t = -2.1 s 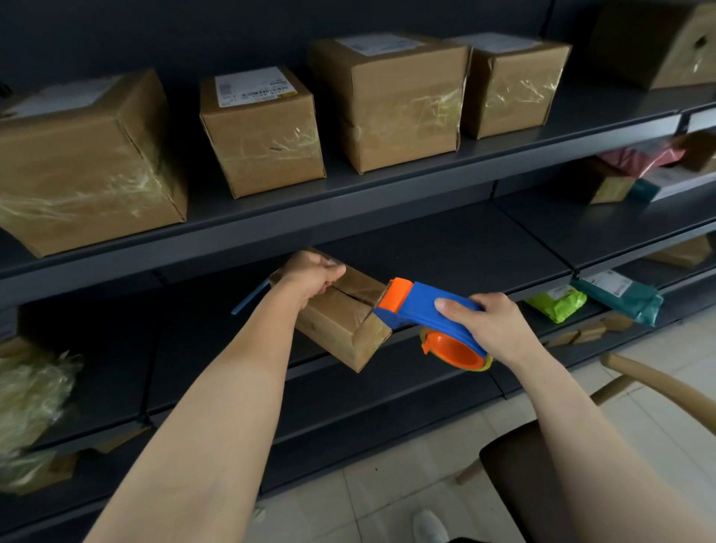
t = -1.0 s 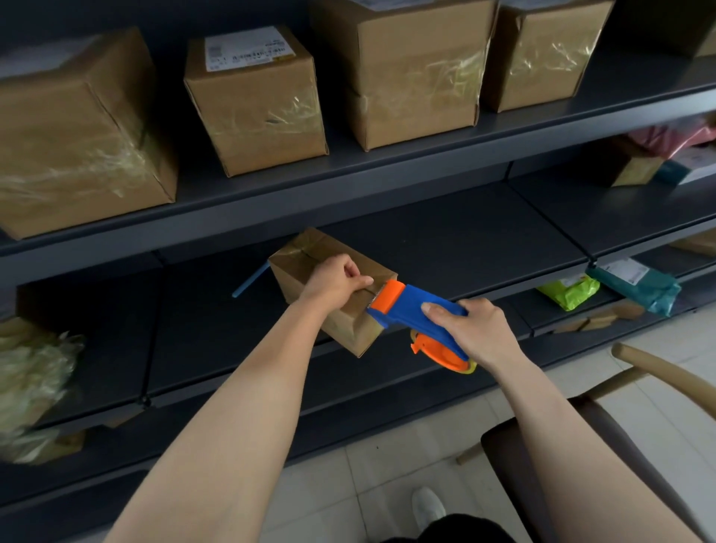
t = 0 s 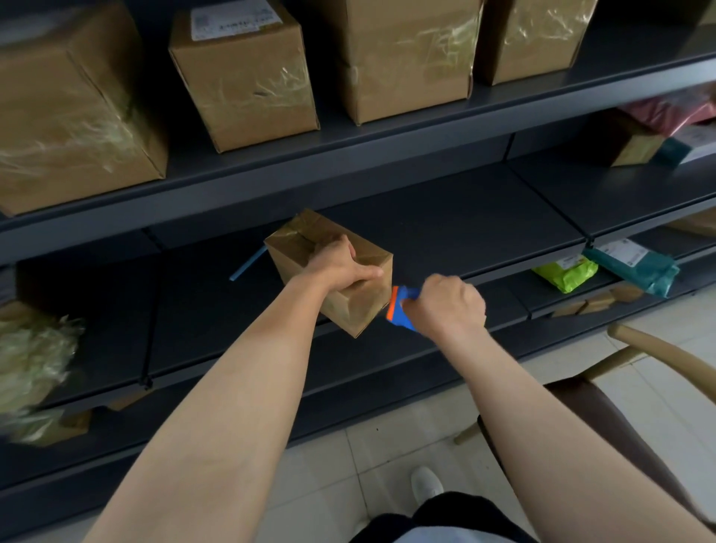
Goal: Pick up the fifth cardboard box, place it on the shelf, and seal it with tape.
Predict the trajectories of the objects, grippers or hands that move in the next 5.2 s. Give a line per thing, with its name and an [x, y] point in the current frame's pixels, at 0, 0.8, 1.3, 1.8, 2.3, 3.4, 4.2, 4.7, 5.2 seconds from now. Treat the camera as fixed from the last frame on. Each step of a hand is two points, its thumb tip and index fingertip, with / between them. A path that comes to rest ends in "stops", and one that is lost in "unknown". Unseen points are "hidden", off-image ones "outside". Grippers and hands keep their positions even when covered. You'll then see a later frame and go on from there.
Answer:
small cardboard box with white label: [331, 273] [334, 273] [349, 271] [355, 275] [347, 279] [340, 275] stops
blue and orange tape dispenser: [412, 309] [456, 304] [447, 291] [442, 277] [419, 260] [451, 246] [439, 247] [439, 248] [442, 254]
left hand: [383, 270]/[355, 255] [378, 283]/[361, 244] [353, 285]/[349, 275] [328, 297]/[338, 256] [328, 241]/[334, 237] [292, 231]/[286, 243] [286, 240]/[276, 250] [299, 232]/[290, 255] [355, 237]/[297, 223]
right hand: [414, 294]/[430, 296] [464, 277]/[473, 307] [470, 259]/[474, 298] [468, 243]/[475, 285] [434, 228]/[458, 272] [443, 222]/[471, 243] [429, 224]/[451, 243] [428, 223]/[452, 244] [431, 233]/[457, 253]

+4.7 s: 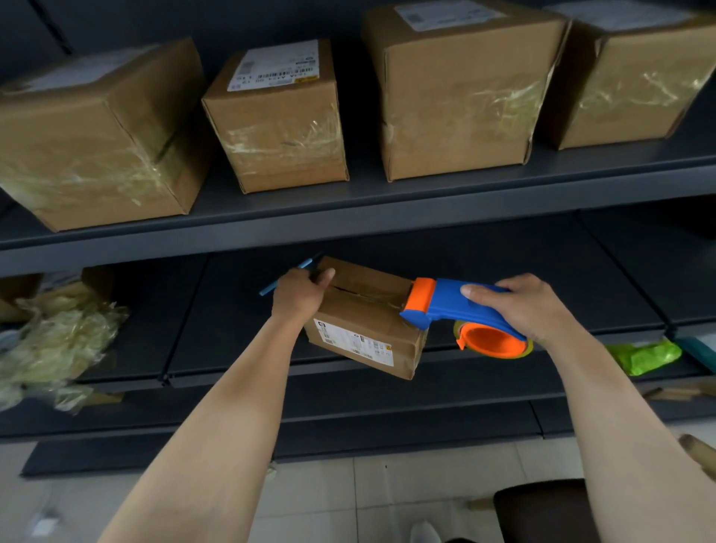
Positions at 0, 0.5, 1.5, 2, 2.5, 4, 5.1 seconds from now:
small cardboard box with white label: [365, 318] [362, 317] [360, 306] [382, 308] [363, 319] [350, 310] [366, 339]
blue and orange tape dispenser: [469, 316] [469, 324] [461, 365] [489, 343] [440, 313] [433, 351] [389, 315]
left hand: [327, 265]/[315, 286] [382, 281]/[328, 254] [418, 323]/[382, 277] [412, 278]/[382, 263] [345, 265]/[339, 263] [382, 285]/[356, 254] [334, 288]/[322, 296]
right hand: [460, 287]/[485, 313] [460, 300]/[489, 325] [450, 341]/[479, 361] [478, 314]/[507, 341] [422, 277]/[456, 296] [420, 319]/[447, 344] [368, 287]/[408, 291]

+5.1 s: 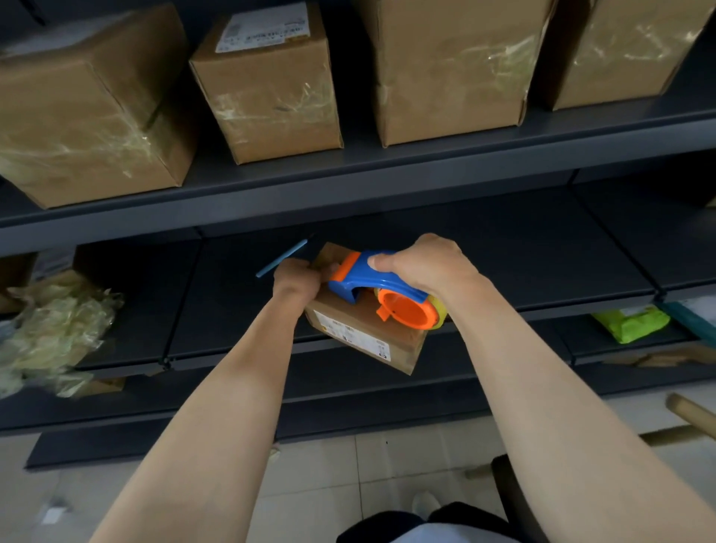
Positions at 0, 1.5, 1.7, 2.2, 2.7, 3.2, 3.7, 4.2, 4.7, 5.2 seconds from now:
small cardboard box with white label: [365, 315] [372, 301] [370, 297] [364, 293] [382, 283] [347, 284] [340, 279] [340, 284] [323, 289] [310, 310]
blue and orange tape dispenser: [387, 287] [493, 333] [488, 336] [482, 335] [470, 272] [400, 258] [461, 268] [446, 303] [394, 276] [332, 278]
left hand: [331, 265]/[319, 274] [339, 259]/[323, 254] [374, 266]/[356, 258] [429, 291]/[402, 291] [375, 233]/[370, 242] [326, 226]/[319, 233] [313, 222]/[303, 234] [308, 225]/[297, 244] [269, 266]/[271, 281] [276, 275]/[264, 290]
right hand: [365, 259]/[405, 262] [468, 306]/[500, 319] [465, 310]/[498, 327] [461, 308]/[493, 328] [447, 233]/[476, 259] [374, 225]/[418, 238] [437, 236]/[472, 260] [423, 280]/[452, 298] [369, 246]/[407, 253] [305, 257]/[344, 253]

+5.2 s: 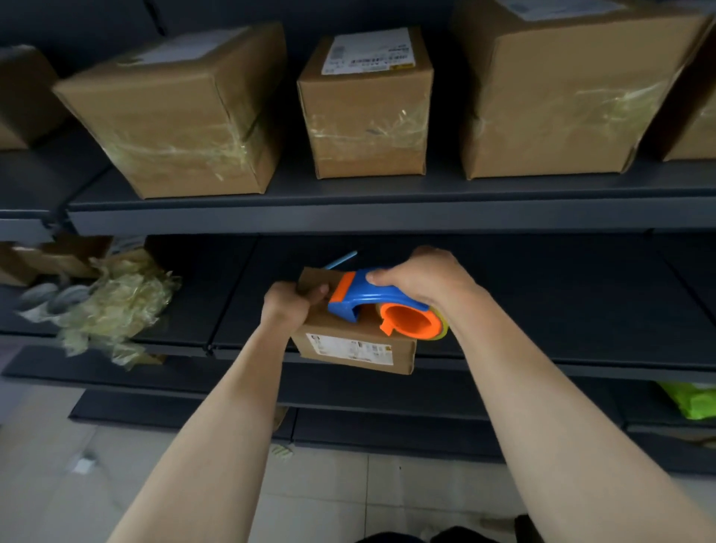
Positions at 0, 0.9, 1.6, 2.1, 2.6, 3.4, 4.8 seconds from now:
small cardboard box with white label: [354, 325] [361, 318] [362, 317] [370, 319] stops
blue and orange tape dispenser: [388, 301] [468, 311] [469, 302] [508, 285] [479, 309] [485, 311] [485, 311]
left hand: [327, 285]/[312, 297] [335, 284]/[319, 296] [335, 284]/[318, 298] [343, 287]/[323, 299] [347, 284]/[325, 299] [350, 284]/[329, 297] [343, 280]/[317, 296]
right hand: [362, 274]/[402, 276] [446, 291]/[488, 286] [451, 293]/[482, 283] [467, 308]/[461, 303] [468, 312]/[486, 307] [414, 288]/[426, 289] [421, 286]/[426, 301]

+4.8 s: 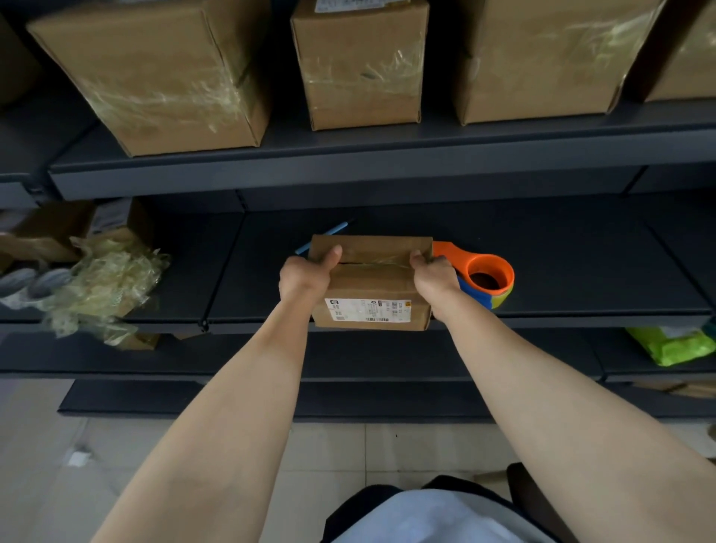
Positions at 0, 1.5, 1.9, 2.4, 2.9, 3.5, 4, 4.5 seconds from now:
small cardboard box with white label: [371, 282] [357, 274] [358, 279] [354, 277] [398, 331] outside hidden outside
left hand: [338, 245]/[312, 264] [359, 326]/[324, 290] [349, 325]/[328, 305] [342, 322]/[322, 294] [387, 396]/[345, 349] outside/[650, 477] unknown
right hand: [415, 247]/[420, 262] [380, 335]/[414, 286] [367, 318]/[392, 306] [363, 315]/[397, 288] [418, 384]/[445, 339] outside unknown

